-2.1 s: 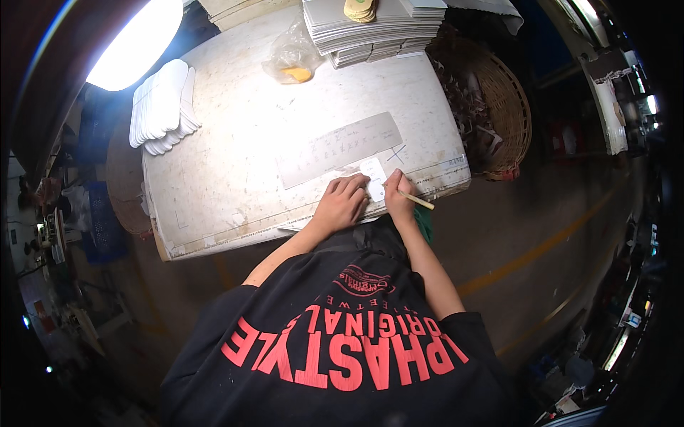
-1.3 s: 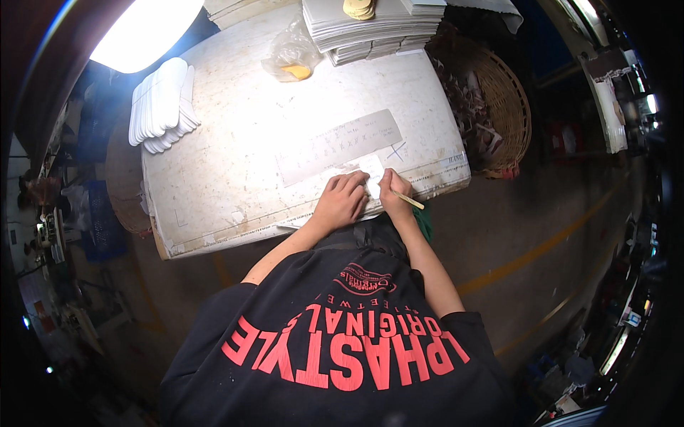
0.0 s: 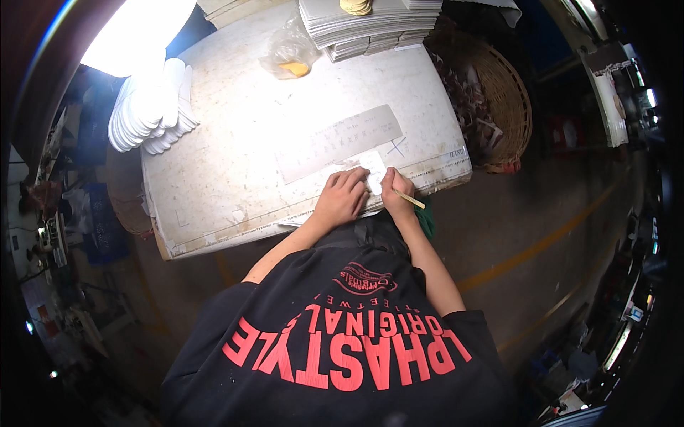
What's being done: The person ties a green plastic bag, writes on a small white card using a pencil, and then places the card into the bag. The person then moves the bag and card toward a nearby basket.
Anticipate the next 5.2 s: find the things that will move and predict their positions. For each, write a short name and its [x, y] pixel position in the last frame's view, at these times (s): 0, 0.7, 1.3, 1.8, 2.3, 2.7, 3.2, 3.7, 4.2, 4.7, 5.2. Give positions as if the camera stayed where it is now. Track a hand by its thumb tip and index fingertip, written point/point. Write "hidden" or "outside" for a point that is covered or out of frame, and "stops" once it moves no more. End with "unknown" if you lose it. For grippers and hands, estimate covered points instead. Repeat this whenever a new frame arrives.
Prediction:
yellow pencil: [408, 197] [406, 198] [417, 193] [416, 184] stops
small white card: [373, 172] [374, 172] [371, 155] stops
right hand: [387, 170]/[384, 177] [390, 170]/[388, 177] [397, 164]/[391, 176] [392, 159]/[389, 169] [393, 158]/[390, 168] [391, 158]/[388, 168] [389, 160]/[387, 168] [388, 160]/[387, 167] [389, 160]/[387, 164] stops

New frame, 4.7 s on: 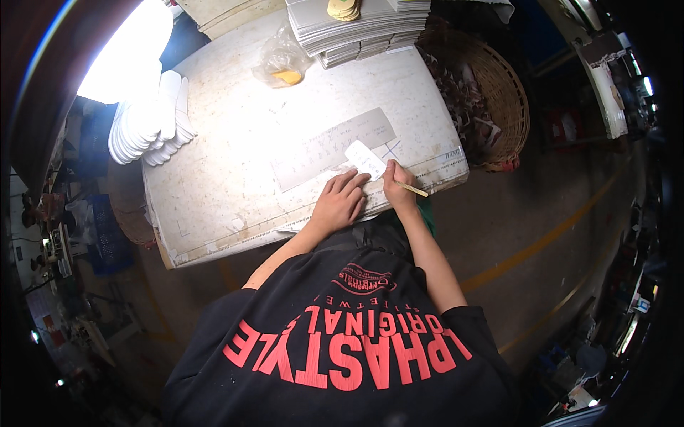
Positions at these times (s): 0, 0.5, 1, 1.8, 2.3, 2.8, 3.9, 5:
yellow pencil: [410, 188] [411, 187] [411, 186] [369, 150] [352, 147] [406, 180] [378, 202] [363, 180]
small white card: [366, 159] [366, 159] [366, 159] [366, 159] [366, 159] [366, 159] [366, 159] [340, 170]
left hand: [364, 200]/[360, 194] [364, 200]/[360, 193] [363, 199]/[360, 193] [364, 203]/[361, 197] [365, 202]/[362, 197] [362, 196]/[363, 181] [358, 200]/[359, 185] [344, 202]/[357, 183]
right hand: [387, 163]/[386, 169] [389, 161]/[387, 168] [388, 160]/[385, 168] [339, 133]/[347, 142] [327, 141]/[340, 150] [383, 160]/[372, 175] [361, 187]/[363, 188] [364, 195]/[369, 187]

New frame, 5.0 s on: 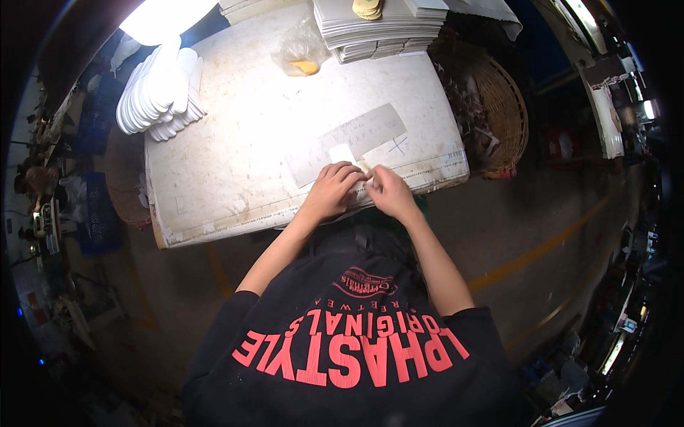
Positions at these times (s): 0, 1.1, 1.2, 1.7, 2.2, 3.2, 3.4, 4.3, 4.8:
yellow pencil: [368, 172] [362, 225] [374, 223] hidden hidden [481, 212] [478, 219] [482, 228] [476, 217]
small white card: [345, 161] [349, 176] [347, 176] [314, 214] [337, 240] [410, 237] [429, 241] [432, 229] [438, 225]
white fabric tie strip: hidden hidden hidden hidden hidden [450, 238] [456, 239] [468, 233] [464, 225]
left hand: [348, 193]/[362, 174] [342, 184]/[362, 166] [341, 184]/[359, 163] [312, 189]/[326, 190] [335, 215]/[347, 220] [401, 214]/[413, 209] [426, 219]/[435, 211] [453, 227]/[449, 214] [456, 228]/[450, 210]
right hand: [368, 187]/[373, 179] [369, 222]/[363, 216] [383, 223]/[377, 212] [375, 219]/[379, 215] [378, 222]/[381, 218] [466, 232]/[461, 223] [468, 235]/[463, 227] [473, 243]/[474, 222] [475, 225]/[474, 221]

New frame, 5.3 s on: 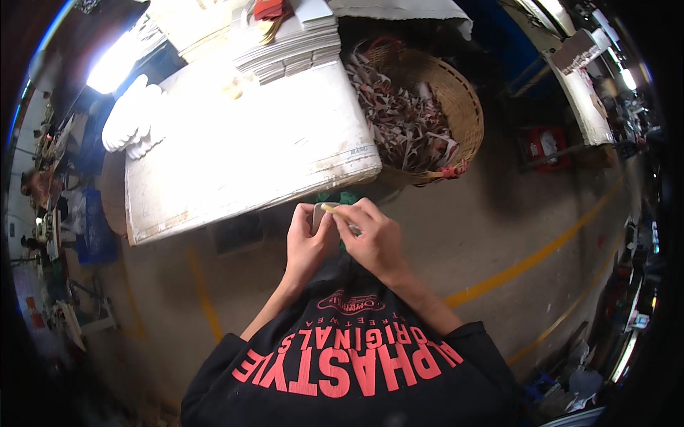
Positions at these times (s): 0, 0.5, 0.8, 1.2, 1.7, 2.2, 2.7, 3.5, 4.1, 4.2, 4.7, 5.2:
yellow pencil: [332, 210] [346, 205] [361, 209] [362, 216] [364, 231] [357, 226] [355, 236] [356, 242] [357, 228] [352, 232] [362, 241] [346, 231]
small white card: [320, 217] hidden hidden hidden [341, 243] [335, 240] [334, 239] [332, 247] [324, 236] [325, 236] [330, 232] [332, 231]
white fabric tie strip: hidden hidden hidden hidden hidden hidden hidden [332, 259] [336, 253] [333, 252] [338, 253] [338, 245]
left hand: [328, 212]/[325, 212] [336, 206]/[348, 207] [341, 208]/[351, 212] [344, 214]/[352, 217] [334, 218]/[339, 221] [330, 220]/[336, 222] [328, 224]/[335, 220] [325, 225]/[324, 226] [317, 225]/[318, 224] [316, 225]/[318, 222] [325, 226]/[326, 221] [322, 225]/[324, 221]
right hand: [339, 218]/[337, 211] [355, 213]/[357, 210] [361, 217]/[362, 212] [361, 219]/[362, 213] [353, 229]/[355, 221] [346, 229]/[346, 218] [346, 234]/[349, 224] [334, 240]/[347, 234] [341, 227]/[348, 224] stops

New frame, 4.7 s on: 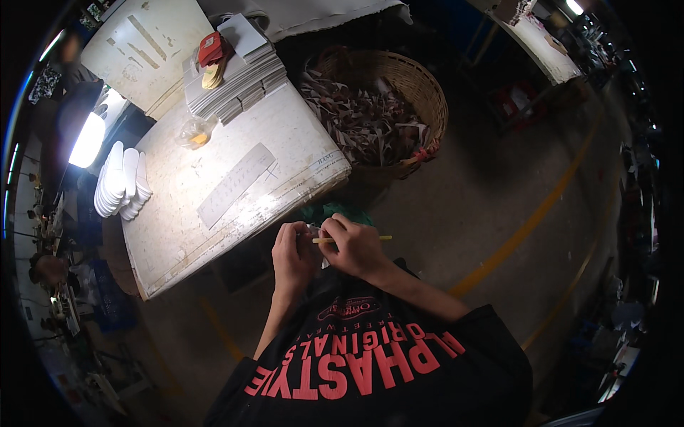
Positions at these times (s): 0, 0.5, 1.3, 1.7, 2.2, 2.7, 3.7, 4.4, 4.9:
yellow pencil: [342, 239] [326, 235] [335, 227] [333, 238] [339, 245] [339, 239] [333, 239] [325, 232] [330, 218]
white fabric tie strip: [323, 256] [323, 250] [315, 230] [319, 240] [314, 228] [309, 233] [308, 235] [310, 238] [312, 240]
left hand: [306, 235]/[305, 230] [303, 235]/[304, 231] [308, 237]/[309, 235] [311, 232]/[314, 231] [316, 241]/[313, 237] [311, 247]/[310, 242] [298, 243]/[295, 248] [308, 247]/[305, 245] [303, 247]/[302, 246]
right hand: [322, 239]/[329, 232] [322, 235]/[329, 230] [325, 225]/[332, 222] [323, 234]/[323, 226] [322, 241]/[321, 231] [324, 237]/[324, 233] [332, 240]/[326, 235] [313, 238]/[318, 226] [325, 217]/[331, 215]

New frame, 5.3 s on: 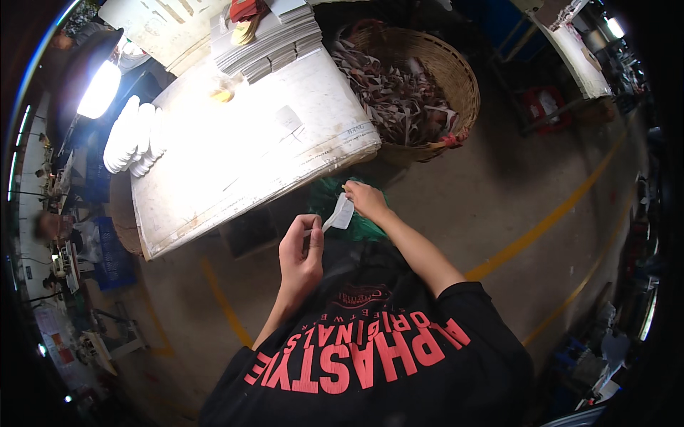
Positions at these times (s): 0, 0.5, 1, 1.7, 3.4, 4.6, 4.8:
yellow pencil: [344, 209] [334, 227] [365, 210] [394, 197] hidden [361, 208] [367, 190]
small white card: [342, 211] [342, 210] [342, 208] [351, 236] [352, 250] [355, 243] [345, 250]
white fabric tie strip: [330, 221] [308, 249] [335, 221] [366, 204] [354, 228] [353, 222] [360, 208]
green plastic bag: [346, 208] [346, 208] [346, 208] [338, 204] [326, 210] [321, 204] [321, 211]
left hand: [321, 226]/[322, 229] [283, 254]/[286, 258] [316, 211]/[321, 197] [344, 227]/[343, 224] [346, 244]/[347, 239] [350, 235]/[352, 223] [349, 239]/[347, 236]
right hand: [346, 193]/[348, 191] [341, 229]/[329, 223] [354, 212]/[354, 217] [375, 197]/[371, 197] [359, 216]/[358, 218] [347, 205]/[349, 214] [360, 188]/[354, 185]

